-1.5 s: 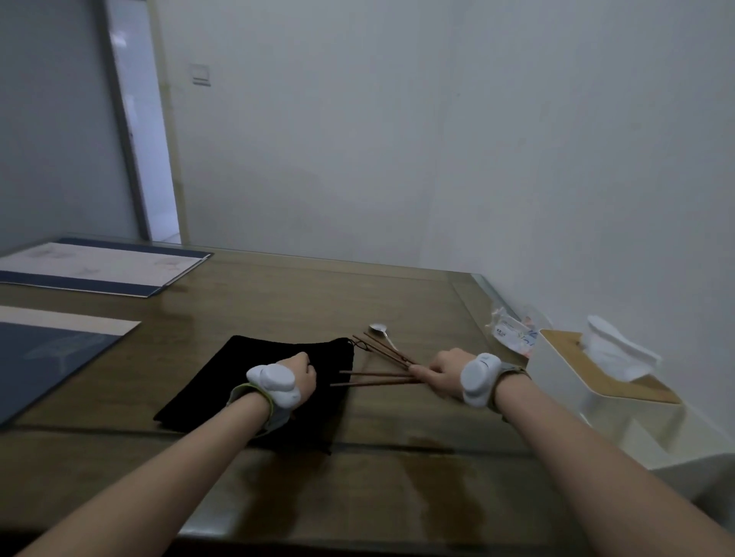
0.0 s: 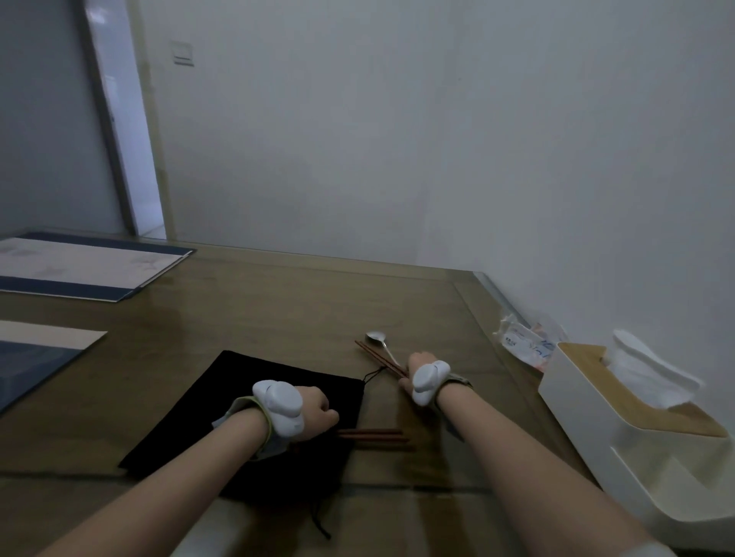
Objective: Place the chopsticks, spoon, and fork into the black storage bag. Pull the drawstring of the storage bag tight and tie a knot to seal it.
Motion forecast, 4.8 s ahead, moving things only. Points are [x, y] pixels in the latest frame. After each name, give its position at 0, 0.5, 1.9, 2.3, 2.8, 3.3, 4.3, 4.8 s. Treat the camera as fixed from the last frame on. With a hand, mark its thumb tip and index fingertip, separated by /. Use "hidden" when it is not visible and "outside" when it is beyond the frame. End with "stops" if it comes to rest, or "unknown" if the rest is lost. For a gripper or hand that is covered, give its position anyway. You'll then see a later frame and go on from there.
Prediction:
black drawstring storage bag: [247, 419] [245, 418] [267, 441] [263, 443] [249, 431] [274, 431] [325, 319] [339, 329]
wooden-handled spoon and fork: [384, 355] [382, 355] [343, 408] [378, 449] [378, 449] hidden hidden hidden
left hand: [332, 411]/[313, 427] [333, 412]/[321, 429] [321, 376]/[309, 397] [316, 382]/[305, 406] [337, 501]/[319, 453] [312, 458]/[304, 444] [297, 223]/[300, 211] [281, 250]/[295, 249]
right hand: [401, 379]/[409, 378] [403, 379]/[410, 375] [344, 417]/[356, 427] [342, 411]/[335, 403] [381, 413]/[349, 399] [386, 402]/[376, 404] [411, 221]/[414, 241] [426, 247]/[425, 255]

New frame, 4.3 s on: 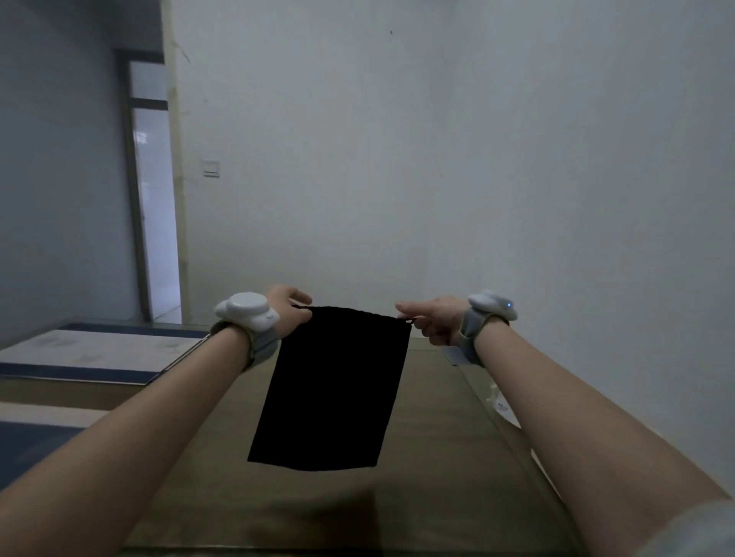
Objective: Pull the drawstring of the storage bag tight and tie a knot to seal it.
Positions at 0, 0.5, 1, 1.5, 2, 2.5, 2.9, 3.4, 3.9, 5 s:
black drawstring storage bag: [331, 390] [343, 399] [344, 401] [339, 399] [324, 434] [345, 413] [347, 420] [351, 419] [351, 411] [348, 411]
left hand: [307, 312]/[309, 302] [295, 334]/[306, 332] [267, 331]/[274, 338] [308, 281]/[317, 281] [286, 294]/[300, 307] [313, 273]/[327, 287] [375, 240]/[378, 253] [360, 298]/[361, 287] [358, 294]/[354, 290] [358, 313]/[364, 307]
right hand: [396, 307]/[399, 322] [410, 325]/[412, 331] [449, 330]/[450, 334] [392, 283]/[391, 293] [407, 301]/[409, 318] [407, 280]/[400, 295] [336, 305]/[331, 322] [367, 285]/[361, 299] [377, 278]/[361, 295] [361, 262]/[352, 298]

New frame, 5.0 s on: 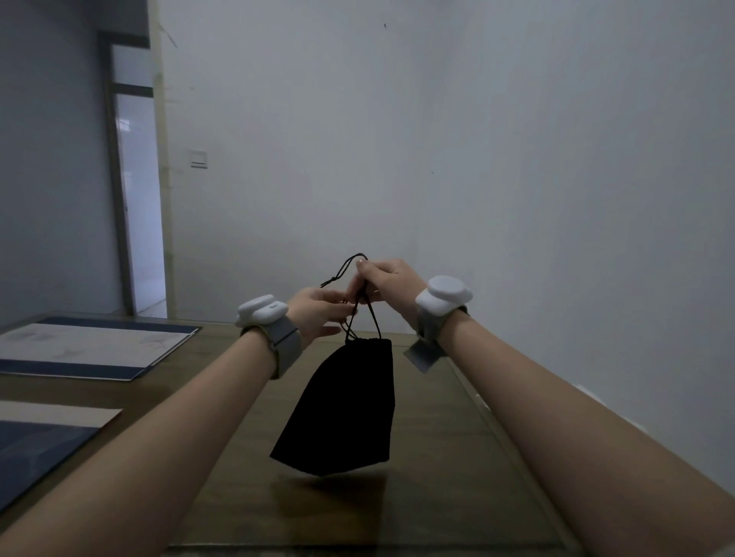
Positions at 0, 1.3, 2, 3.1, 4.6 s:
black drawstring storage bag: [342, 409] [353, 426] [356, 427] [348, 427] [350, 427]
left hand: [354, 310]/[359, 304] [315, 288]/[314, 302] [332, 267]/[332, 285] [363, 298]/[355, 314] [370, 327]/[365, 324]
right hand: [357, 258]/[348, 294] [408, 298]/[414, 309] [385, 292]/[395, 306] [356, 298]/[353, 329] [350, 313]/[349, 325]

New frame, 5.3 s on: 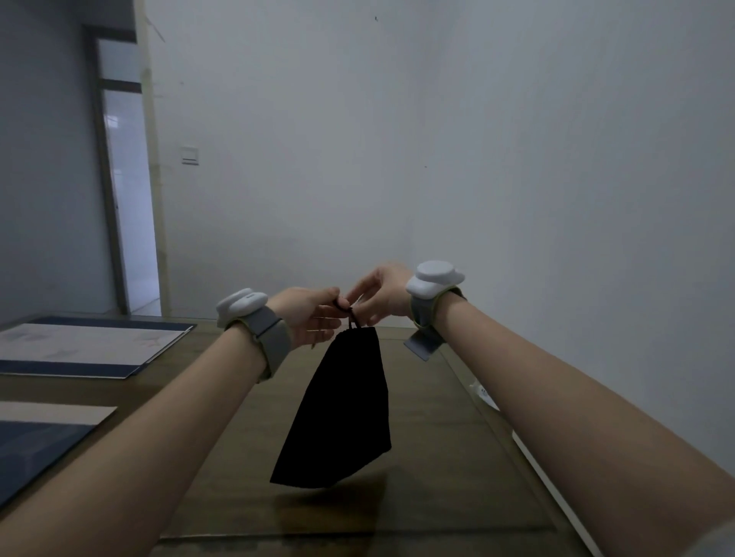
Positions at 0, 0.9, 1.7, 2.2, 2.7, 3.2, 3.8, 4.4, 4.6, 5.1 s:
black drawstring storage bag: [340, 413] [323, 420] [323, 416] [330, 413] [331, 414] [327, 412] [341, 428] [326, 427] stops
left hand: [340, 291]/[344, 307] [318, 298]/[315, 313] [343, 312]/[348, 324] [344, 327]/[346, 333] [348, 308]/[348, 320] [341, 312]/[341, 323] [341, 313]/[344, 325] [329, 313]/[345, 322] [329, 314]/[343, 322] [338, 315]/[351, 323]
right hand: [354, 316]/[342, 310] [377, 326]/[376, 327] [350, 305]/[343, 305] [348, 306]/[337, 305] [351, 331]/[349, 319] [356, 320]/[355, 318] [358, 319]/[356, 329] [344, 353]/[348, 363] [341, 356]/[347, 367] [336, 317]/[333, 310]

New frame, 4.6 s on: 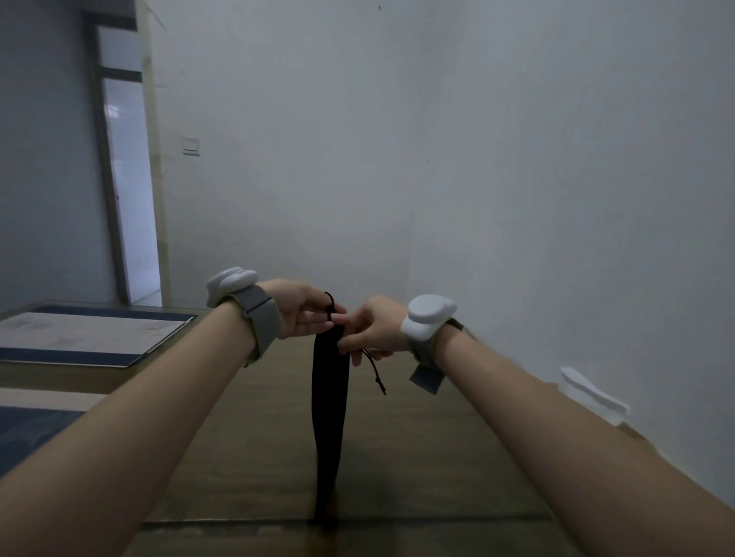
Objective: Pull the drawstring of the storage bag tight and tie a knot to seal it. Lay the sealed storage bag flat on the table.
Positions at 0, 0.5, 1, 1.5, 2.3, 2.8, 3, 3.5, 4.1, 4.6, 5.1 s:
black drawstring storage bag: [330, 416] [332, 416] [329, 416] [323, 409] [329, 411] [343, 403] [353, 405] [354, 407] [310, 361] [323, 441] [334, 457]
left hand: [330, 304]/[343, 313] [339, 305]/[352, 313] [338, 322]/[347, 314] [332, 313]/[333, 303] [328, 303]/[329, 309] [324, 307]/[327, 305] [327, 311]/[329, 309] [329, 301]/[338, 302] [315, 293]/[322, 302] [319, 398]/[327, 399] [317, 474]/[311, 432]
right hand: [341, 346]/[347, 357] [337, 307]/[334, 301] [346, 301]/[346, 291] [344, 304]/[344, 305] [356, 306]/[359, 312] [368, 311]/[372, 314] [368, 310]/[370, 311] [318, 343]/[325, 331] [366, 325]/[365, 324] [389, 428]/[383, 431] [375, 467]/[370, 432]

